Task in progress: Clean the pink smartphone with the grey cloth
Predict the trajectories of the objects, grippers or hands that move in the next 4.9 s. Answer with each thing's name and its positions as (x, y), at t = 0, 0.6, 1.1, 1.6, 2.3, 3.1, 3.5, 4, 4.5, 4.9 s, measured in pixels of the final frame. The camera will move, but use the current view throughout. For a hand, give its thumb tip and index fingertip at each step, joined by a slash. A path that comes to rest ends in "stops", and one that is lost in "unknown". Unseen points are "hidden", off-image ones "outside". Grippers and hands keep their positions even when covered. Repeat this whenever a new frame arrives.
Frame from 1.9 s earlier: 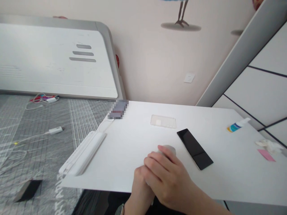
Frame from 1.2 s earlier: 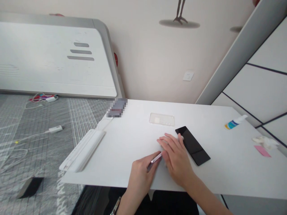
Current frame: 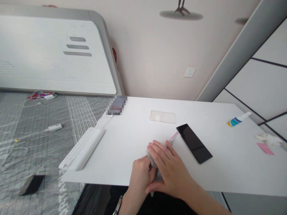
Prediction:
pink smartphone: (173, 139) (157, 157) (175, 139) (158, 156) (163, 150) (165, 151) (163, 152) (163, 154) (164, 152) (168, 155)
grey cloth: (154, 159) (162, 155) (167, 140) (165, 136) (167, 134) (170, 136) (173, 137) (173, 136) stops
left hand: (154, 161)/(158, 164) (155, 160)/(160, 159) (152, 160)/(157, 168) (156, 158)/(161, 157) (159, 158)/(163, 151) (158, 161)/(162, 150) (159, 161)/(162, 150) (157, 164)/(161, 147) (157, 165)/(164, 150) (160, 169)/(163, 165)
right hand: (144, 190)/(148, 148) (156, 171)/(154, 145) (152, 157)/(144, 151) (159, 144)/(151, 141) (171, 132)/(163, 132) (171, 134)/(162, 133) (166, 140)/(165, 137) (168, 138)/(164, 138) (169, 138)/(163, 138) (174, 141)/(167, 139)

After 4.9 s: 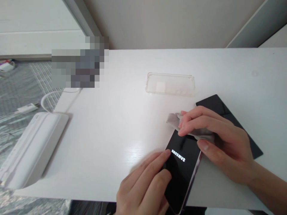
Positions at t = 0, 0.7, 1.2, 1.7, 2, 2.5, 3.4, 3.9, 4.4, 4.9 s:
pink smartphone: (182, 167) (179, 159) (183, 206) outside outside outside (205, 202) (204, 199) (188, 166) (200, 152)
grey cloth: (191, 128) (179, 139) (182, 170) (201, 207) outside outside (213, 201) (225, 214) (196, 165) (183, 168)
left hand: (164, 180)/(171, 178) (162, 176)/(171, 168) (169, 214)/(177, 188) outside (169, 195)/(186, 193) (165, 180)/(169, 158) (155, 175)/(176, 156) (158, 172)/(175, 156) (157, 171)/(173, 158) (162, 171)/(172, 170)
right hand: (197, 140)/(182, 137) (174, 193)/(156, 154) unknown

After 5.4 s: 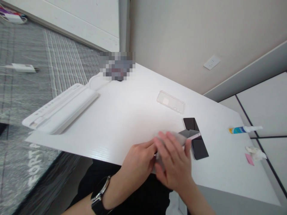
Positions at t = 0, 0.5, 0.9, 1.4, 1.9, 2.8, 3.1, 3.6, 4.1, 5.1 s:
pink smartphone: (185, 137) (169, 164) (176, 166) (171, 166) (170, 168) (165, 137) (165, 142) (173, 140) (166, 143) (156, 145)
grey cloth: (175, 141) (182, 138) (190, 138) (186, 154) (177, 146) (180, 138) (176, 146) (160, 156) (173, 133) (163, 138)
left hand: (154, 150)/(163, 149) (159, 164)/(169, 155) (161, 175)/(170, 169) (154, 174)/(164, 167) (157, 180)/(164, 171) (162, 143)/(163, 134) (163, 151)/(165, 139) (156, 176)/(164, 141) (163, 168)/(166, 140) (147, 131)/(159, 130)
right hand: (164, 156)/(160, 137) (175, 161)/(167, 138) (196, 152)/(185, 136) (180, 212)/(171, 150) outside/(168, 153) (164, 168)/(174, 128) (162, 175)/(172, 130) (152, 198)/(150, 150) (167, 148)/(159, 132) (155, 160)/(156, 131)

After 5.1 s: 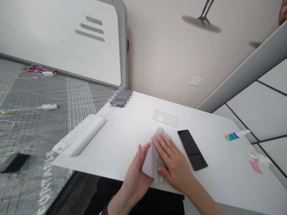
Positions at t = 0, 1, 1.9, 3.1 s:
pink smartphone: (153, 158) (152, 159) (156, 149) (156, 145)
grey cloth: (159, 150) (158, 148) (147, 162) (151, 146)
left hand: (144, 146)/(155, 144) (142, 143)/(157, 142) (143, 145)/(160, 147) (140, 146)/(153, 142)
right hand: (153, 172)/(153, 144) (147, 173)/(147, 146) (132, 191)/(141, 154) (136, 167)/(142, 143)

